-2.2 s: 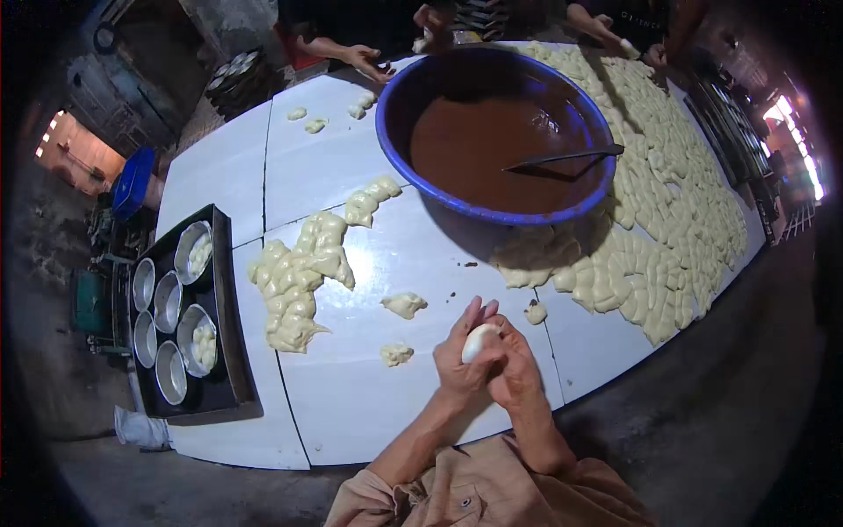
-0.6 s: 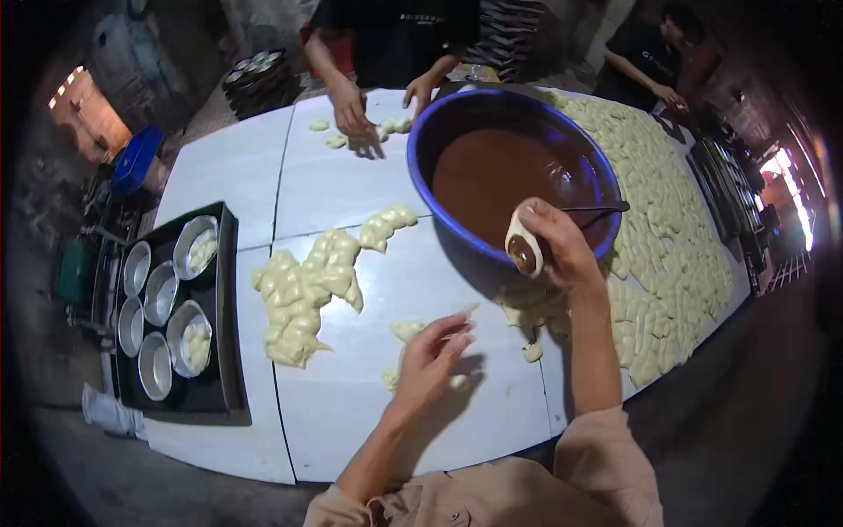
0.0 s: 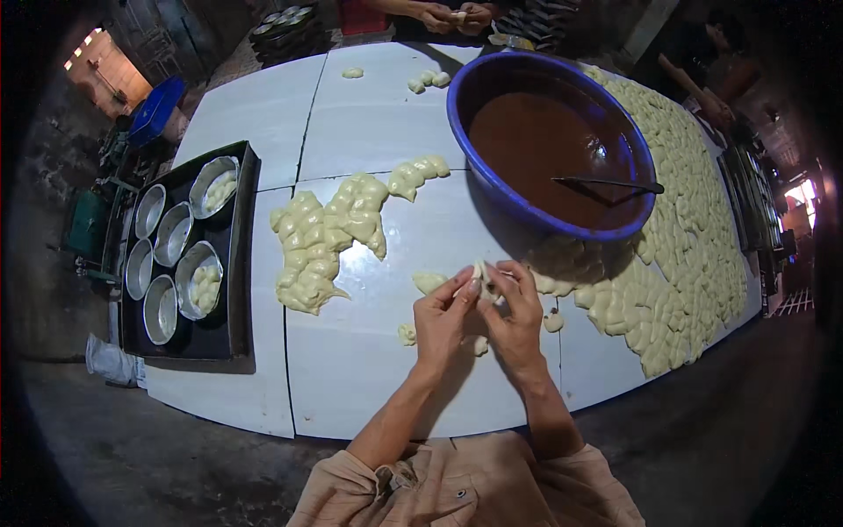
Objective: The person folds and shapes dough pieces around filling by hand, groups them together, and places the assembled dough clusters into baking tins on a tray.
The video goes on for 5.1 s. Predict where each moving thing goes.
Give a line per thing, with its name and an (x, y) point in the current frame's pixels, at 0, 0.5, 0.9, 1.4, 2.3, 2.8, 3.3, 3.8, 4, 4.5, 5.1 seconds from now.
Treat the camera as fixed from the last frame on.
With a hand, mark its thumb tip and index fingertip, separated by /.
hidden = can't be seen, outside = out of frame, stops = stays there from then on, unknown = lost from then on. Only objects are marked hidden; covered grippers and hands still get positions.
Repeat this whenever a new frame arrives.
smooth filled dough ball: (482, 281) (487, 298) (487, 305) (477, 333) hidden hidden (480, 328) (480, 328) hidden hidden hidden
pale yellow dough piece: (429, 282) (429, 282) (429, 282) (429, 282) (440, 307) (427, 320) (474, 358) (513, 304) (525, 307) (550, 189) (538, 246)
left hand: (473, 280)/(471, 267) (484, 283)/(486, 279) (492, 302)/(496, 294) (426, 299)/(419, 285) (442, 330)/(432, 298) (426, 323)/(424, 319) (409, 330)/(405, 312) (481, 339)/(439, 267) (536, 343)/(511, 257) (505, 291)/(498, 270) (516, 260)/(534, 252)
right hand: (481, 297)/(493, 264) (487, 313)/(486, 290) (492, 290)/(502, 289) (485, 335)/(486, 319) (437, 303)/(434, 311) (432, 320)/(431, 320) (485, 348)/(472, 359) (503, 313)/(508, 297) (515, 314)/(520, 294) (550, 191)/(551, 187) (548, 220)/(546, 205)

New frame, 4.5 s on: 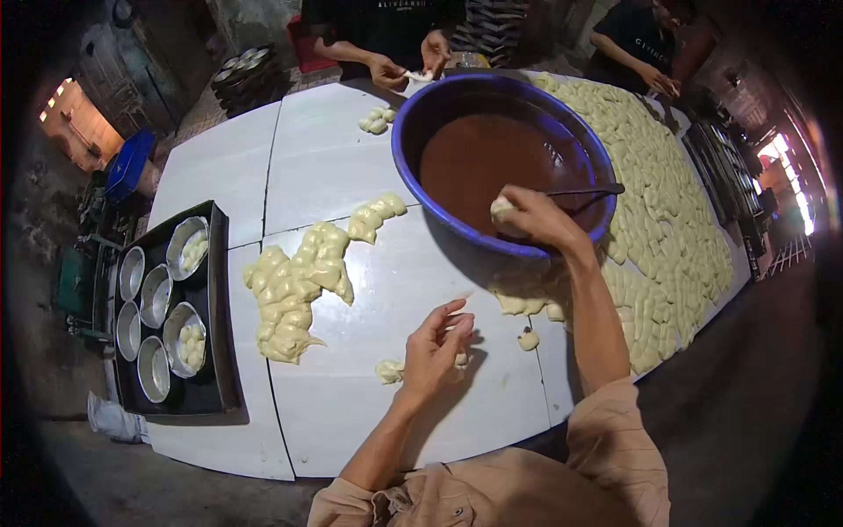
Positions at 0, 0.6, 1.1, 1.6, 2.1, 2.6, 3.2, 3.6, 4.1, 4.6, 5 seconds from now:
pale yellow dough piece: (503, 211) (492, 275) (443, 314) (444, 331) (452, 336) (456, 346) (463, 363) (446, 389) hidden hidden hidden
soft pale dough portion: hidden hidden hidden hidden hidden hidden hidden hidden (583, 331) (583, 365) (588, 357)
left hand: (469, 322)/(461, 300) (472, 292)/(492, 279) (426, 309)/(430, 299) (439, 308)/(445, 304) (453, 331)/(460, 323) (460, 344)/(465, 333) (452, 379)/(455, 343) (439, 407)/(443, 367) (504, 386)/(500, 353) (551, 348)/(568, 333) (561, 331)/(566, 324)
right hand: (502, 214)/(504, 209) (498, 247)/(495, 232) (445, 329)/(448, 300) (449, 348)/(440, 319) (454, 326)/(465, 321) (461, 327)/(468, 326) (476, 370)/(474, 339) (450, 393)/(446, 369) (566, 341)/(578, 331) (578, 376)/(589, 367) (583, 357)/(595, 347)

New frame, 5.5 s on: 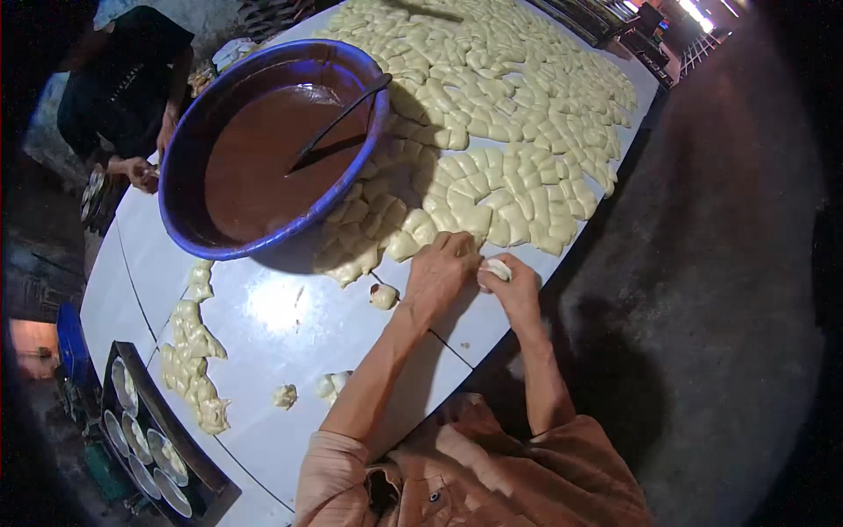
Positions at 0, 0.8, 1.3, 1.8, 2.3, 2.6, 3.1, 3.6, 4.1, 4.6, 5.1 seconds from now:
soft pale dough portion: (495, 270) (395, 304) (319, 321) (285, 205) (271, 282) (284, 322) (281, 359) (298, 367) (305, 393) (316, 395) hidden
left hand: (465, 269)/(479, 253) (389, 328)/(370, 296) (335, 345)/(304, 276) (286, 328)/(282, 306) (258, 308)/(282, 274) (272, 332)/(279, 318) (260, 340)/(273, 328) (290, 360)/(296, 347) (260, 395)/(273, 377) (306, 405)/(293, 392) (268, 397)/(275, 386)
right hand: (482, 275)/(487, 267) (399, 308)/(400, 286) (320, 305)/(312, 282) (272, 207)/(286, 199) (255, 252)/(255, 251) (292, 339)/(273, 308) (287, 358)/(275, 348) (277, 347)/(290, 340) (308, 391)/(297, 376) (319, 382)/(311, 370) (285, 417)/(265, 378)

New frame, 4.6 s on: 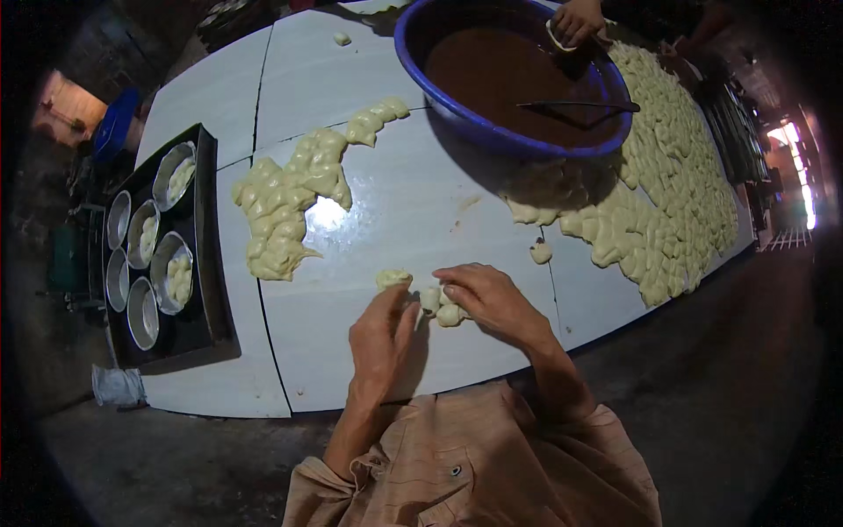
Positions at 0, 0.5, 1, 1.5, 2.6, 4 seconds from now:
small lumpy dough piece: (393, 279) (398, 278) (417, 276) (410, 292) (437, 266) (531, 132)
left hand: (414, 303)/(405, 283) (394, 271)/(396, 266) (406, 293)/(402, 276) (394, 290)/(391, 277) (421, 280)/(408, 252) (478, 229)/(479, 215)
right hand: (452, 287)/(444, 273) (401, 302)/(403, 252) (407, 282)/(402, 268) (412, 272)/(402, 280) (441, 257)/(442, 246) (517, 101)/(515, 108)

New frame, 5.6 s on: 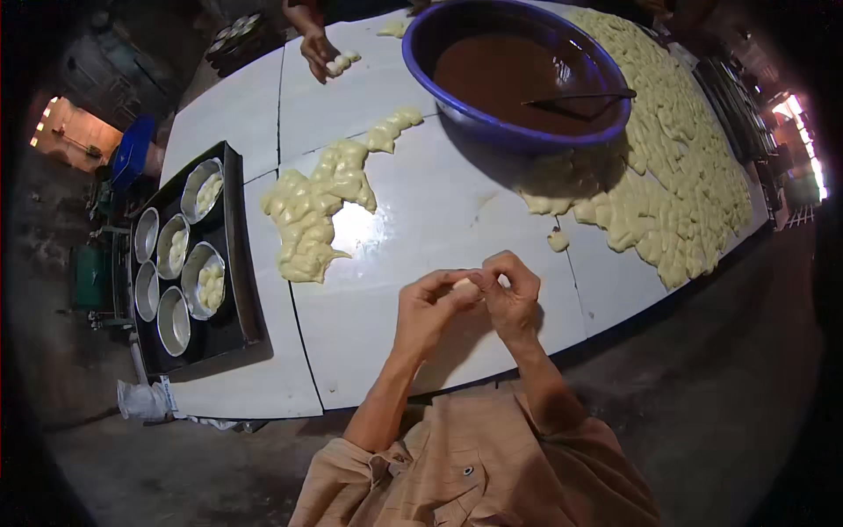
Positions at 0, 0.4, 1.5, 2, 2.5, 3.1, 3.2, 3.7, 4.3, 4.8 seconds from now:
small lumpy dough piece: (465, 286) (463, 343) hidden hidden hidden hidden hidden hidden hidden hidden
large stretchy dough piece: hidden hidden (614, 243) (620, 236) (583, 299) (590, 313) (588, 309) (463, 286) (411, 292) (426, 289)
left hand: (469, 282)/(472, 272) (455, 325)/(455, 312) (508, 293)/(495, 245) (605, 245)/(613, 235) (569, 324)/(578, 299) (578, 316)/(583, 292) (576, 322)/(575, 295) (452, 308)/(430, 281) (402, 308)/(399, 287) (403, 312)/(383, 273)
right hand: (473, 273)/(483, 261) (472, 351)/(479, 331) (618, 254)/(628, 257) (616, 246)/(617, 252) (579, 324)/(581, 324) (592, 321)/(598, 306) (594, 317)/(599, 290) (475, 291)/(469, 265) (408, 296)/(408, 290) (421, 293)/(416, 280)

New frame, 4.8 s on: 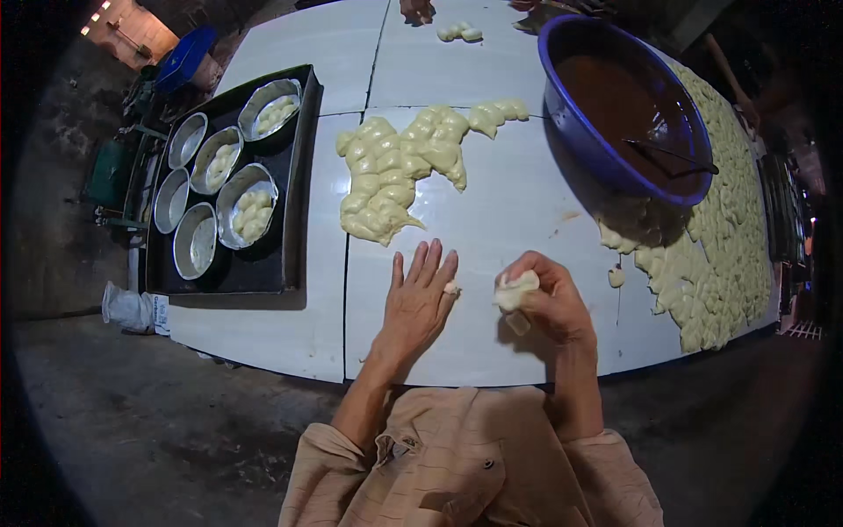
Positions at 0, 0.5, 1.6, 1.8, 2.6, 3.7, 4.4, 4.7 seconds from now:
large stretchy dough piece: (515, 290) (519, 265) (620, 186) (612, 208) (619, 161) (574, 246) (570, 260) (559, 284)
left hand: (458, 299)/(452, 255) (512, 279)/(505, 260) (582, 201)/(579, 190) (590, 206)/(595, 203) (555, 240)/(553, 233) (555, 240)/(555, 235) (569, 259)/(566, 254) (570, 283)/(568, 276)
right hand: (510, 292)/(504, 277) (518, 268)/(517, 259) (650, 167)/(636, 162) (637, 190)/(627, 184) (613, 152)/(609, 156) (565, 267)/(583, 228) (570, 278)/(578, 253) (569, 275)/(572, 269)

